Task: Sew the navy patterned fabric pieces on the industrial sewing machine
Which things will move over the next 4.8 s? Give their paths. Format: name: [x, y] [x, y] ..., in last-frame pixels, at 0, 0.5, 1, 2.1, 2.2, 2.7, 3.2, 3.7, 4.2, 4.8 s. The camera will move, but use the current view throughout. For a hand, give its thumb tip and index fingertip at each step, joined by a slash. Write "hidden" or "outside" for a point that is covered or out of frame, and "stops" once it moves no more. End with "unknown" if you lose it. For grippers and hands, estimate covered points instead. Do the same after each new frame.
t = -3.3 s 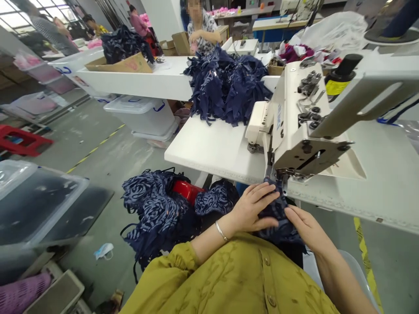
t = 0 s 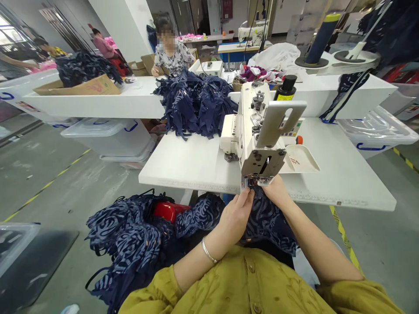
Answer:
navy patterned bra piece: [265, 220] [265, 219] [255, 223] [249, 233] [248, 224] [261, 224] [259, 222] [256, 224] [252, 227] [251, 229]
left hand: [245, 204]/[254, 190] [243, 204]/[254, 191] [251, 208]/[258, 198] [247, 202]/[244, 207] [240, 193]/[238, 194] [246, 205]/[254, 194] stops
right hand: [257, 175]/[251, 169] [257, 175]/[252, 171] [256, 211]/[249, 202] [266, 194]/[265, 195] [262, 185]/[260, 185] [256, 174]/[251, 166] [254, 173]/[252, 163] [261, 177]/[258, 169] [263, 182]/[263, 176] [262, 194]/[260, 197]

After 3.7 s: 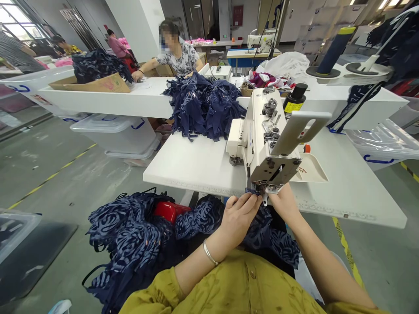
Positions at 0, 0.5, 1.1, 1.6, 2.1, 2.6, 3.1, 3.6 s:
navy patterned bra piece: [267, 232] [267, 231] [266, 231] [261, 242] [204, 217] [200, 217] stops
navy patterned bra piece: hidden hidden hidden hidden [266, 241] [255, 251] [275, 238] [269, 221]
left hand: [252, 207]/[261, 198] [253, 208]/[261, 198] [253, 209]/[262, 198] [236, 234]/[234, 214] [187, 226]/[187, 213] [248, 224]/[243, 227] [280, 221]/[287, 224] [251, 209]/[265, 202]
right hand: [267, 183]/[265, 174] [270, 189]/[270, 182] [269, 201]/[265, 204] [279, 249]/[264, 248] [256, 226]/[258, 223] [270, 250]/[268, 253] [288, 211]/[277, 207] [269, 185]/[268, 185]

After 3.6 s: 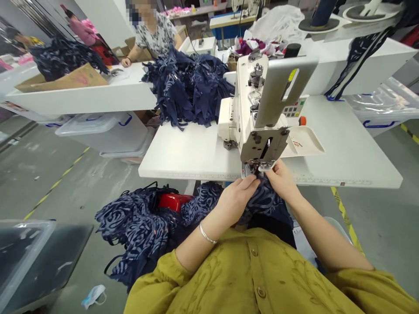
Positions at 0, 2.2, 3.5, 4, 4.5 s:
navy patterned bra piece: [265, 199] [256, 221] [252, 205] [258, 201] [257, 201]
left hand: [247, 190]/[260, 181] [249, 203]/[248, 190] [248, 192]/[257, 183] [249, 189]/[256, 178] [248, 189]/[256, 177]
right hand: [263, 164]/[262, 164] [269, 215]/[276, 219] [260, 168]/[257, 170] [256, 160]/[250, 155] [258, 159]/[254, 156]

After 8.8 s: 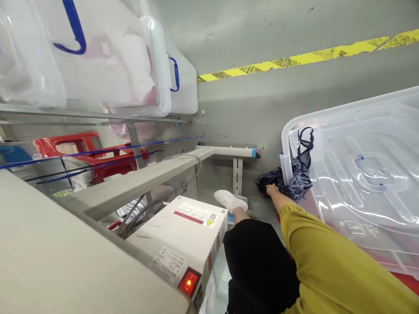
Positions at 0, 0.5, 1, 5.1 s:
navy patterned bra piece: hidden [270, 183] [275, 247] hidden

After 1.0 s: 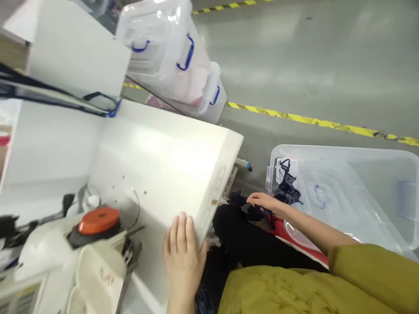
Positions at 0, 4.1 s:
navy patterned bra piece: [247, 205] outside
left hand: [200, 236]/[189, 222] outside

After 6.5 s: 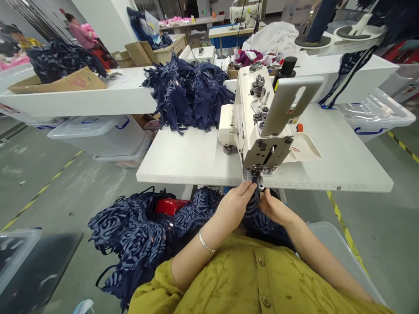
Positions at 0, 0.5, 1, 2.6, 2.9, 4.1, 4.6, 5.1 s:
navy patterned bra piece: [262, 216] [270, 214] [271, 209] [252, 232] [271, 235] [266, 212] stops
left hand: [244, 196]/[256, 186] [247, 199]/[257, 187] [249, 198]/[255, 183] [254, 220]/[255, 204] [279, 232]/[271, 225] [250, 196]/[257, 184] [251, 194]/[258, 183] [250, 231]/[242, 198]
right hand: [262, 190]/[250, 204] [266, 178]/[266, 179] [257, 169]/[253, 166] unknown

